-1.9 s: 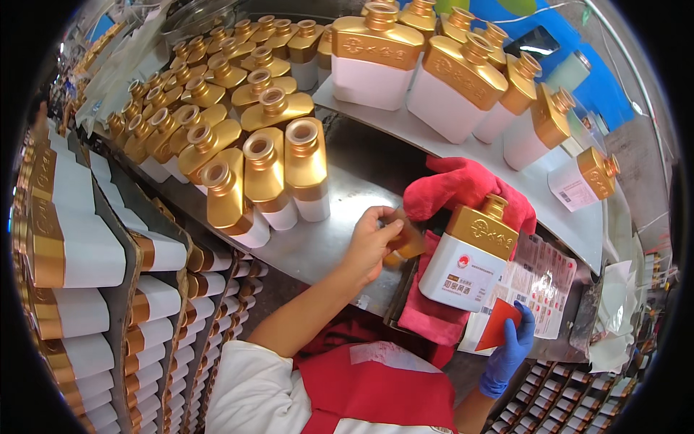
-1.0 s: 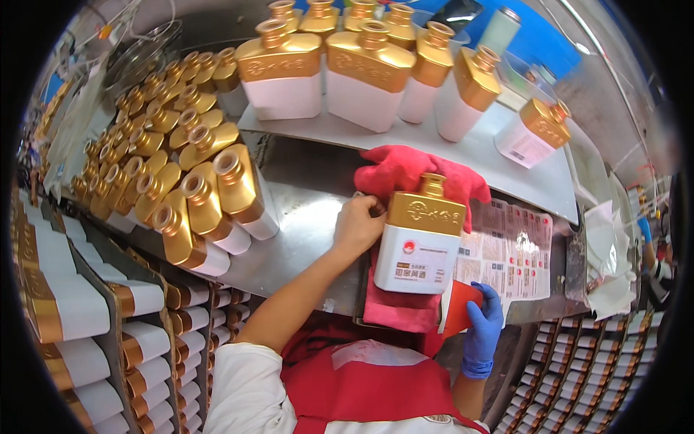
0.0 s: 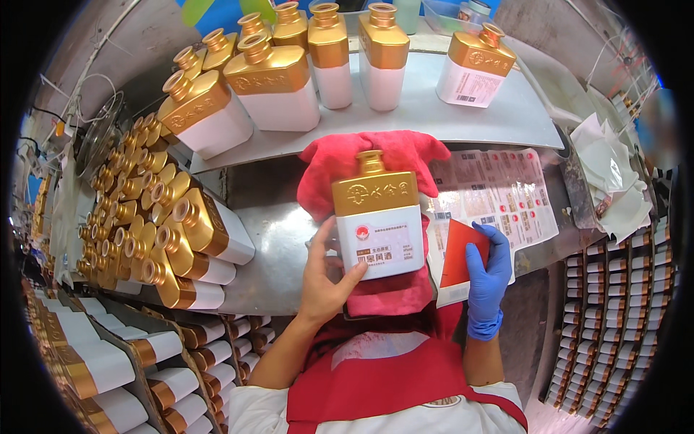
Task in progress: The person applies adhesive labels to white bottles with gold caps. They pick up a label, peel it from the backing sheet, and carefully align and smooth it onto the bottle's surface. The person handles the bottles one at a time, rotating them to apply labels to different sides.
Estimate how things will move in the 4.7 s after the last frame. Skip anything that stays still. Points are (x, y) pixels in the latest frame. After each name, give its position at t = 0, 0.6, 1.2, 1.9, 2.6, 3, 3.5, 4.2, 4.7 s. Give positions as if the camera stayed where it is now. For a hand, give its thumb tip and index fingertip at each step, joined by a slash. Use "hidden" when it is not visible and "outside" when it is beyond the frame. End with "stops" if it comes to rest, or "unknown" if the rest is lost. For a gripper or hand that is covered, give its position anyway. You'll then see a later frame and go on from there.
white bottle with gold top: (476, 68) (476, 68) (476, 68) (476, 68) (475, 77) (494, 95) (487, 90) (475, 100) (480, 105)
red plastic scraper card: (463, 253) (426, 254) (417, 241) (513, 218) (509, 123) (513, 154) (488, 180) (519, 131) (518, 160)
left hand: (363, 266)/(334, 219) (360, 275)/(330, 218) (359, 282)/(335, 223) (377, 282)/(323, 222) (384, 285)/(327, 229) (384, 279)/(327, 223) (382, 279)/(326, 223) (387, 275)/(327, 225) (395, 280)/(328, 223)
right hand: (469, 249)/(479, 228) (422, 256)/(432, 228) (410, 242)/(424, 217) (513, 177)/(511, 170) (487, 87)/(483, 86) (496, 109)/(500, 103) (473, 129)/(495, 128) (487, 111)/(478, 84) (492, 119)/(485, 112)

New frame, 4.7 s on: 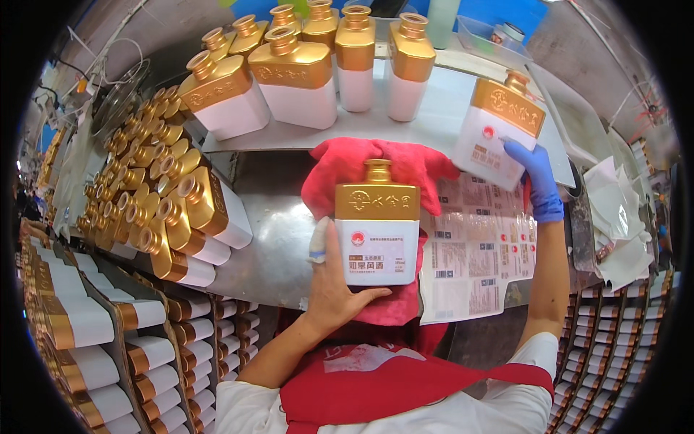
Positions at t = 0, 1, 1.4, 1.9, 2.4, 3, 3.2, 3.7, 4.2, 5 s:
white bottle with gold top: (499, 131) (457, 239) (456, 237) (458, 234) (459, 235) (462, 248) (463, 246) (462, 243) (471, 236) (506, 141)
red plastic scraper card: (527, 193) (486, 285) (487, 282) (489, 276) (489, 277) (492, 291) (493, 288) (491, 289) (498, 287) (515, 215)
left hand: (384, 290)/(327, 224) (379, 290)/(326, 226) (382, 297)/(332, 223) (376, 293)/(331, 222) (373, 291)/(329, 221) (369, 289)/(332, 220) (349, 259)/(331, 210) (364, 261)/(379, 231) (364, 246)/(373, 205) (366, 244)/(345, 189)
right hand: (509, 148)/(503, 139) (467, 244)/(456, 235) (468, 241)/(459, 233) (471, 234)/(461, 232) (470, 235)/(459, 230) (476, 246)/(466, 242) (478, 246)/(469, 242) (476, 244)/(469, 239) (489, 240)/(478, 234) (512, 158)/(507, 150)

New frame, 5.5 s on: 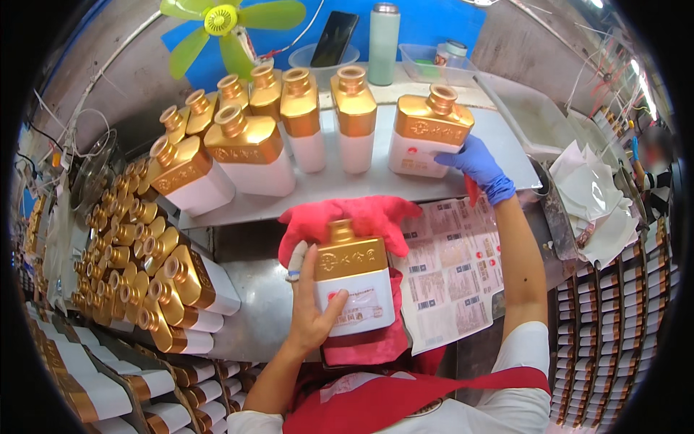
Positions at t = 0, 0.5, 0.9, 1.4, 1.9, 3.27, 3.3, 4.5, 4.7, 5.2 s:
red plastic scraper card: (472, 189) (417, 334) hidden hidden hidden (429, 324) (428, 323) (406, 302) (409, 298) (417, 306)
left hand: (344, 292)/(316, 248) (349, 296)/(316, 249) (348, 302)/(316, 251) (347, 291)/(314, 244) (349, 305)/(315, 252) (351, 285)/(314, 244) (348, 286)/(315, 246) (355, 299)/(378, 277) (355, 298)/(376, 278) (363, 299)/(365, 290)
right hand: (439, 158)/(440, 137) (382, 300)/(394, 258) (370, 297)/(386, 256) (373, 284)/(388, 256) (369, 306)/(378, 270) (408, 275)/(392, 274) (411, 273)/(394, 274) (405, 300)/(401, 281) (403, 297)/(400, 278) (405, 292)/(402, 282)

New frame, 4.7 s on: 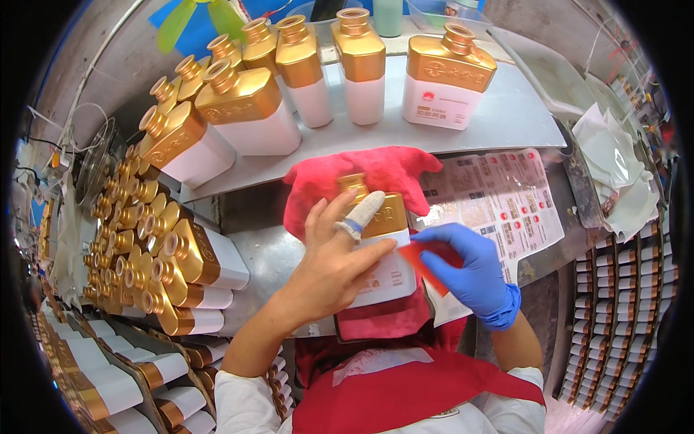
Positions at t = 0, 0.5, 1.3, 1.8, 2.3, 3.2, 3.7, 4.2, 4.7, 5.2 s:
red plastic scraper card: (429, 264) (439, 273) (420, 315) (419, 315) (431, 307) (445, 293) (441, 286) (427, 278) (446, 263) (423, 269)
left hand: (369, 266)/(391, 241) (378, 267)/(379, 257) (364, 276)/(314, 225) (365, 279)/(316, 227) (369, 279)/(315, 223) (366, 255)/(308, 204) (365, 285)/(313, 221) (372, 272)/(318, 209) (385, 263)/(327, 197) (379, 272)/(347, 205)
right hand: (422, 263)/(418, 242) (425, 258)/(420, 245) (399, 280)/(407, 279) (399, 281)/(407, 281) (405, 271)/(421, 261) (417, 250)/(417, 236) (439, 281)/(441, 257) (423, 271)/(424, 250) (442, 255)/(444, 233) (417, 262)/(414, 241)

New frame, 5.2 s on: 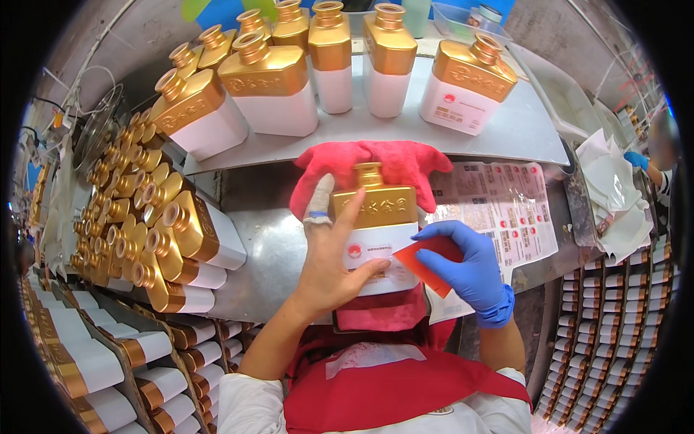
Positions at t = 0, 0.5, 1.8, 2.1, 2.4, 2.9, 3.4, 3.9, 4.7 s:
red plastic scraper card: (429, 264) (439, 256) (486, 299) (599, 231) (576, 172) (562, 171) (590, 227) (436, 295) (412, 300)
clear printed label with red logo: (376, 261) (379, 262) (436, 297) (582, 198) (564, 160) (566, 176) (567, 203) (378, 258) (372, 263)
left hand: (384, 263)/(363, 192) (395, 256)/(371, 188) (426, 304)/(421, 290) (354, 249)/(350, 238) (289, 220)/(294, 214) (288, 223)/(289, 211) (300, 239)/(295, 226) (365, 272)/(325, 215) (376, 277)/(330, 206)
right hand: (425, 256)/(424, 235) (436, 249)/(434, 231) (459, 301)/(462, 288) (594, 192)/(588, 191) (572, 152)/(574, 155) (566, 152)/(566, 153) (577, 198)/(577, 198) (416, 253)/(408, 256) (388, 273)/(416, 226)

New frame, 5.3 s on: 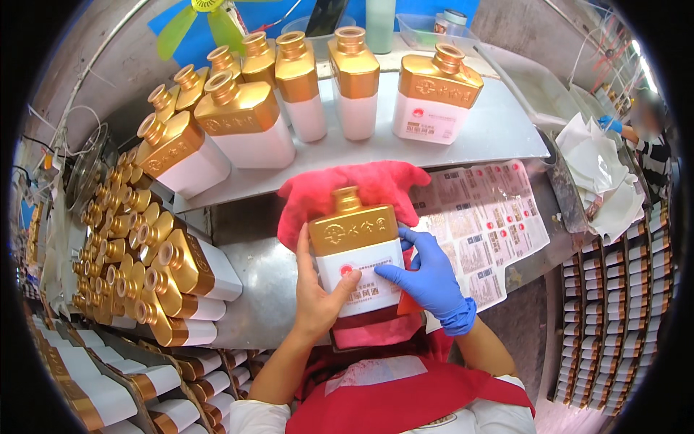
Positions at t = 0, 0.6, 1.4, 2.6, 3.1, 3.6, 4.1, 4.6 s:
red plastic scraper card: (409, 303) (416, 308) (428, 307) (444, 309) (441, 309) (437, 308) (433, 312) (433, 313)
left hand: (357, 272)/(311, 225) (354, 281)/(313, 227) (331, 317)/(295, 277) (355, 309)/(317, 259) (358, 308)/(318, 257) (360, 308)/(318, 255) (360, 309)/(318, 255) (353, 311)/(318, 253)
right hand: (380, 271)/(401, 232) (385, 279)/(399, 242) (400, 281)/(403, 245) (430, 269)/(419, 263) (425, 272)/(416, 265) (421, 272)/(412, 264) (414, 277)/(409, 267) (414, 275)/(408, 265)

